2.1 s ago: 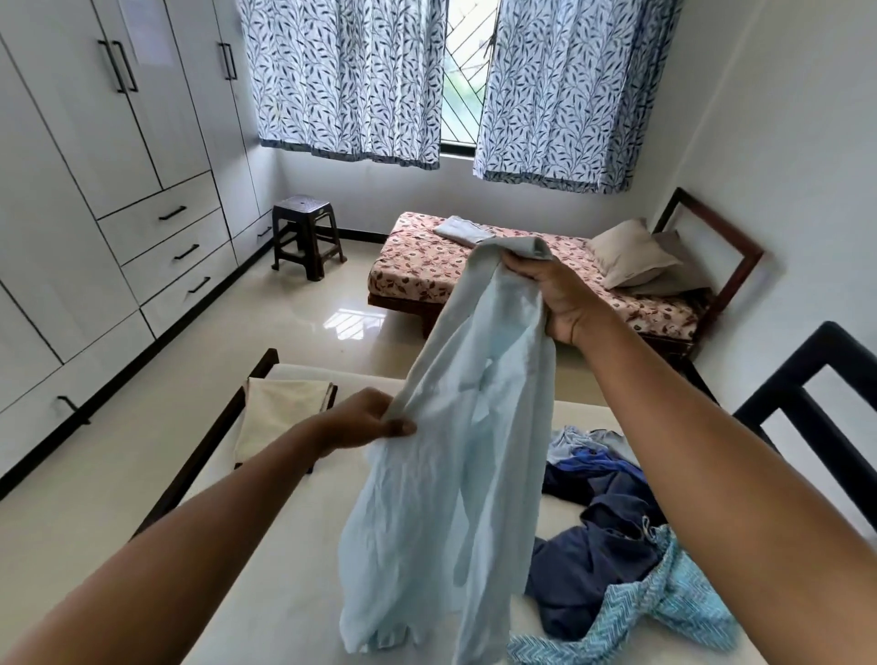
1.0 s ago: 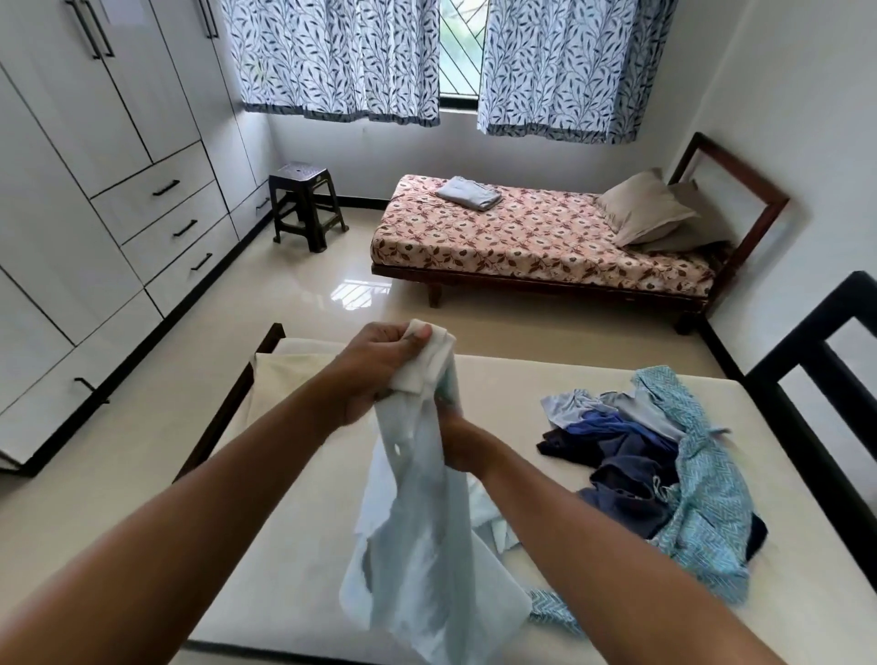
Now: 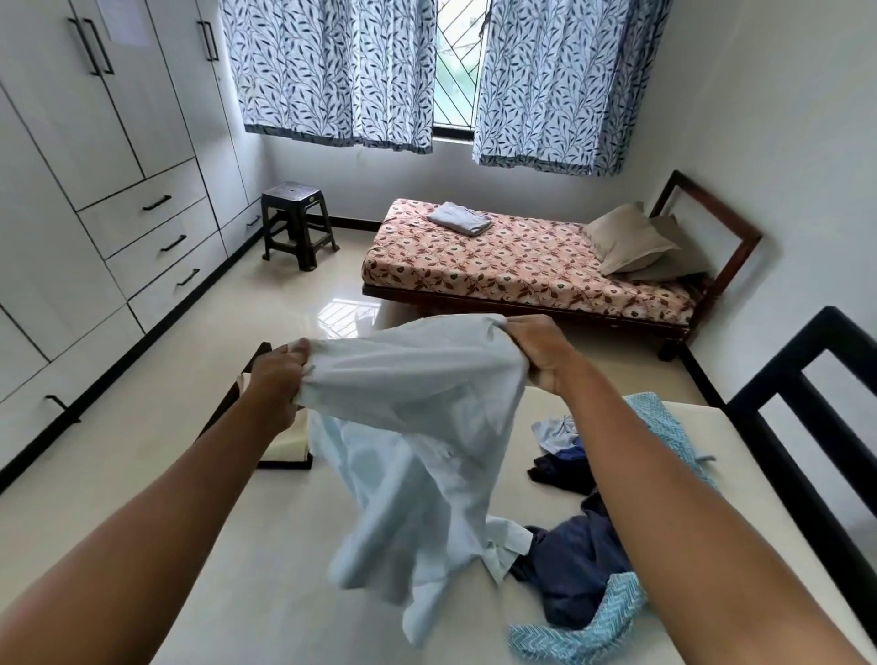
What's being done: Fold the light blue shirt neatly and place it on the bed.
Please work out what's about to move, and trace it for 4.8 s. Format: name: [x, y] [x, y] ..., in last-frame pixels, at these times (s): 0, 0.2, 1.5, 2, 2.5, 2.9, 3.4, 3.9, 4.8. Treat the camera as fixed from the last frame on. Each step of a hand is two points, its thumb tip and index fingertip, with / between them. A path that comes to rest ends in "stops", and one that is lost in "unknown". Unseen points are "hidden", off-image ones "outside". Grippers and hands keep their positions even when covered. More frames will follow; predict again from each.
light blue shirt: [422, 452] [426, 450] [454, 460] [446, 477] [443, 486] [422, 500] [406, 494] [402, 470] [418, 476]
left hand: [310, 341]/[320, 345] [289, 345]/[296, 351] [417, 359]/[407, 372] [479, 357]/[464, 352] [451, 339]/[435, 366] [432, 352]/[418, 384] [428, 341]/[402, 372] [388, 324]/[374, 371] [442, 328]/[438, 332]
right hand: [491, 337]/[484, 340] [551, 309]/[542, 308] [537, 314]/[509, 317] [500, 310]/[484, 320] [520, 305]/[494, 309] [459, 418]/[461, 423] [426, 429]/[410, 408] [442, 298]/[451, 311] [472, 313]/[460, 297]

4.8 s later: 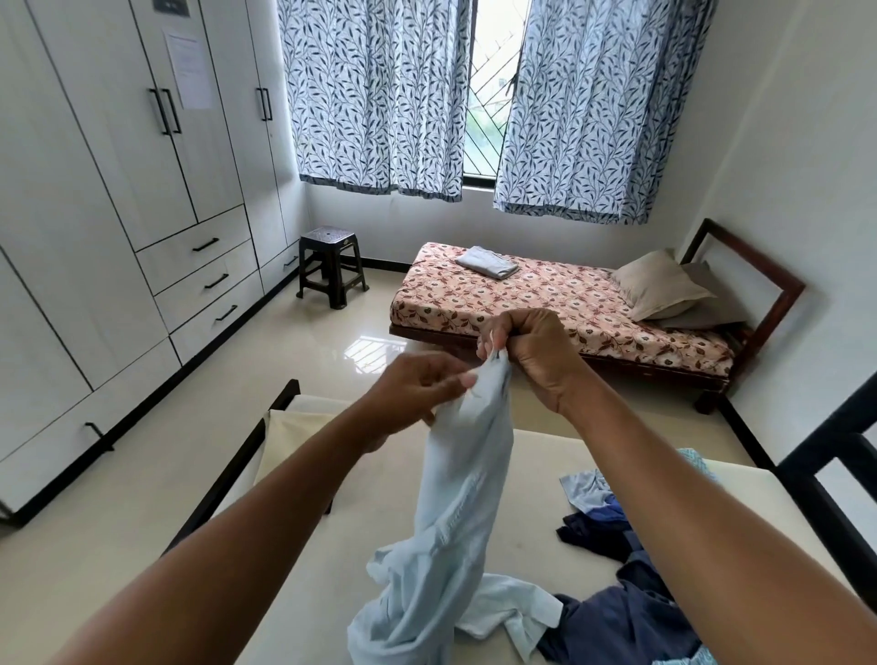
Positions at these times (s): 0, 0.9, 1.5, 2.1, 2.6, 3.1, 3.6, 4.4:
light blue shirt: [447, 542] [456, 528] [427, 536] [405, 519] [421, 471] [421, 495] [427, 511] [443, 518]
left hand: [475, 383]/[471, 386] [467, 382]/[462, 396] [452, 380]/[443, 406] [427, 359]/[424, 382] [429, 338]/[424, 367] [478, 354]/[453, 360] [400, 339]/[404, 368] [394, 354]/[392, 386]
right hand: [506, 368]/[495, 353] [528, 376]/[505, 363] [457, 425]/[453, 425] [445, 400]/[440, 398] [490, 292]/[499, 309] [465, 303]/[492, 329] [501, 299]/[534, 337] [446, 336]/[450, 357]

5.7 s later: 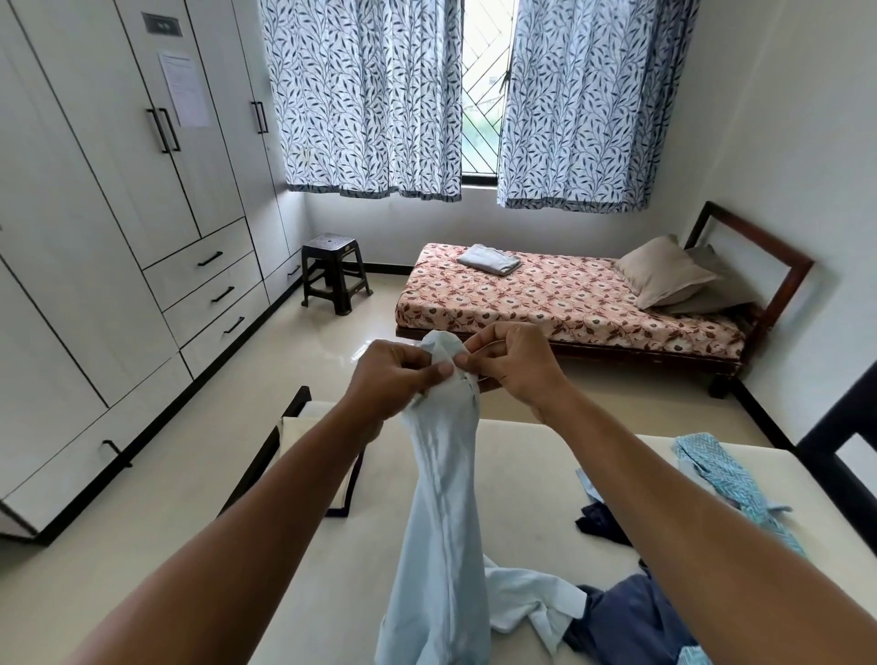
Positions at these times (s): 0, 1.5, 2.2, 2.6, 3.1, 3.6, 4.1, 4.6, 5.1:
light blue shirt: [443, 542] [434, 580] [443, 595] [411, 587] [458, 563] [458, 502] [490, 480] [473, 525] [456, 536]
left hand: [454, 369]/[445, 376] [420, 400]/[413, 412] [408, 365]/[412, 379] [424, 359]/[409, 364] [457, 420]/[456, 430] [455, 443]/[432, 405] [484, 447]/[445, 392] [455, 381]/[455, 392] [427, 359]/[402, 370]
right hand: [457, 365]/[470, 357] [461, 340]/[468, 346] [452, 383]/[452, 369] [433, 393]/[430, 384] [466, 463]/[471, 437] [484, 364]/[465, 369] [499, 294]/[482, 292] [516, 399]/[505, 442] [483, 372]/[484, 361]

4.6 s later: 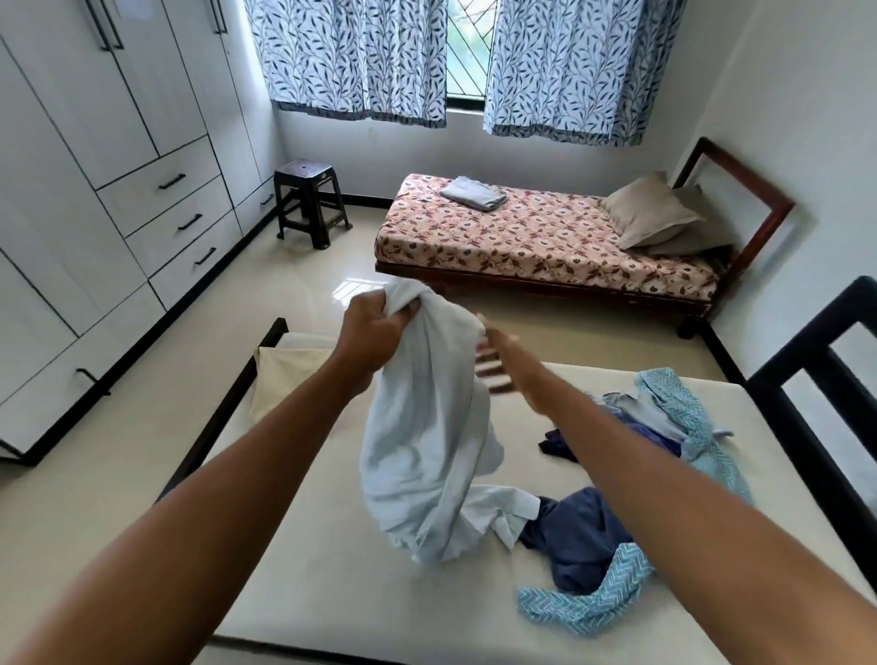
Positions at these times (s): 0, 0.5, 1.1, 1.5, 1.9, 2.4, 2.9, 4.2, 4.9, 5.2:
light blue shirt: [428, 432] [412, 441] [424, 382] [418, 357] [422, 401] [416, 414] [413, 398] [404, 421] [384, 435] [376, 434]
left hand: [415, 298]/[415, 309] [386, 275]/[363, 288] [343, 271]/[343, 278] [321, 174]/[313, 188] [284, 172]/[267, 193] [362, 211]/[380, 201] [387, 213]/[375, 214] [420, 228]/[395, 253] [421, 256]/[397, 261] [416, 254]/[400, 264]
right hand: [476, 319]/[466, 361] [442, 289]/[444, 278] [514, 236]/[519, 227] [538, 209]/[548, 213] [529, 208]/[546, 213] [515, 194]/[509, 177] [492, 239]/[478, 209] [428, 237]/[433, 223] [425, 332]/[434, 314] [423, 323]/[431, 298]

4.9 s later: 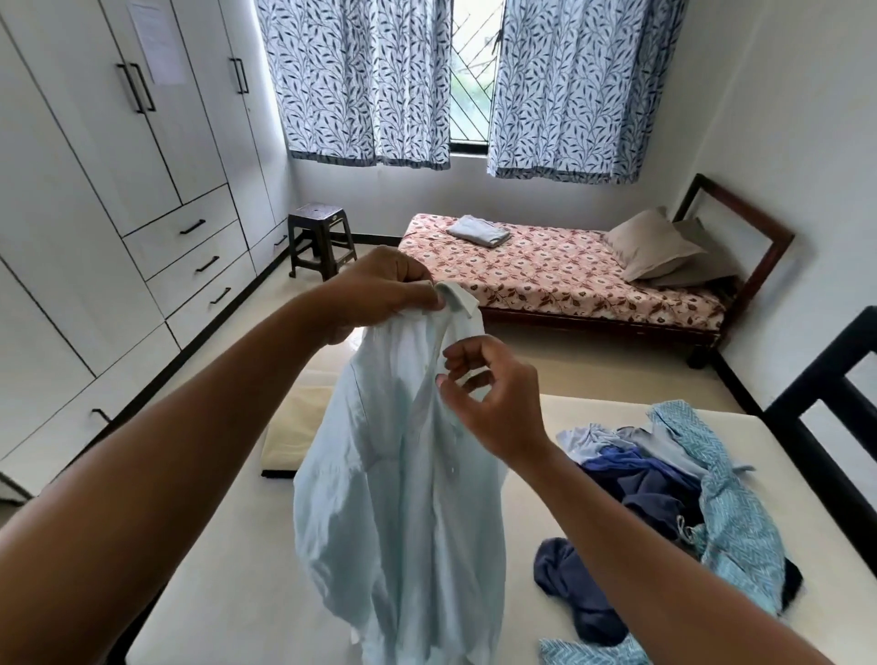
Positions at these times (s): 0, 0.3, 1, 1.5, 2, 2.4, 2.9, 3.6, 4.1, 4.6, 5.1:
light blue shirt: [407, 480] [399, 480] [414, 486] [415, 504] [457, 496] [452, 506] [446, 507] [433, 525] [426, 539] [426, 546] [425, 549]
left hand: [440, 306]/[419, 311] [436, 304]/[421, 313] [434, 315]/[429, 325] [440, 317]/[432, 323] [483, 373]/[459, 372] [495, 380]/[478, 402] [460, 357]/[449, 361] [393, 375]/[388, 391] [431, 365]/[420, 374] [435, 393]/[428, 391] [435, 391]/[433, 392]
right hand: [445, 377]/[453, 360] [442, 369]/[450, 344] [437, 376]/[442, 372] [472, 355]/[470, 354] [481, 335]/[483, 335] [468, 334]/[472, 333] [463, 350]/[458, 350] [490, 401]/[501, 393] [457, 375]/[479, 353] [449, 381]/[472, 354] [443, 392]/[460, 366]

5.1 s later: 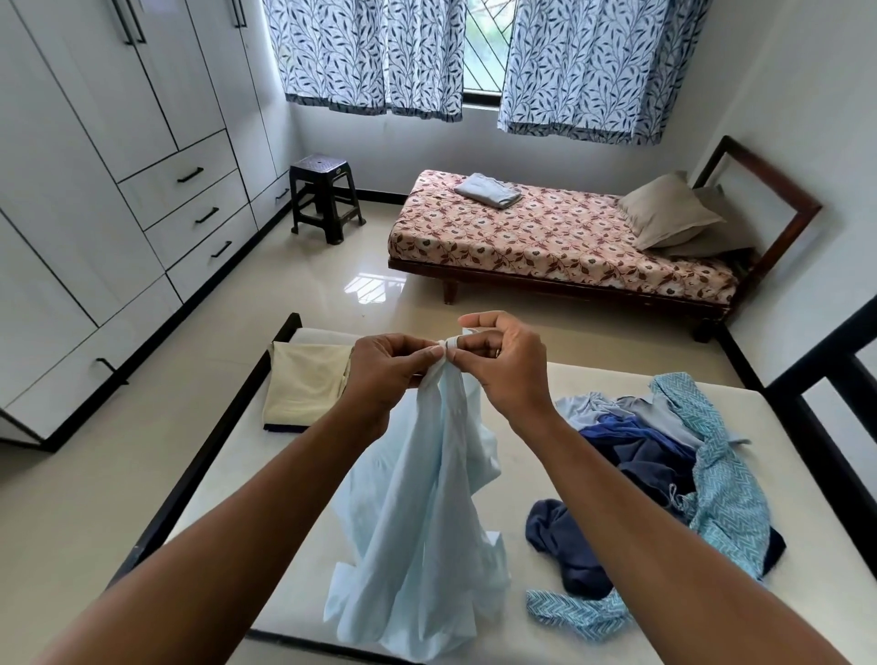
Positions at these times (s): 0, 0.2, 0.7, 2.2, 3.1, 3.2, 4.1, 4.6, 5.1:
light blue shirt: [422, 507] [418, 509] [412, 510] [418, 502] [410, 495] [408, 492] [421, 496] [422, 509] [396, 523]
left hand: [438, 351]/[436, 353] [434, 353]/[429, 355] [431, 358]/[425, 359] [440, 334]/[446, 343] [421, 313]/[423, 323] [421, 312]/[422, 321] [415, 405]/[409, 409] [381, 376]/[368, 402] [394, 382]/[393, 390]
right hand: [446, 353]/[464, 327] [437, 355]/[458, 329] [446, 359]/[461, 335] [452, 332]/[462, 332] [447, 381]/[454, 365] [449, 379]/[452, 364] [477, 341]/[474, 337] [473, 365]/[475, 353] [439, 405]/[450, 390]

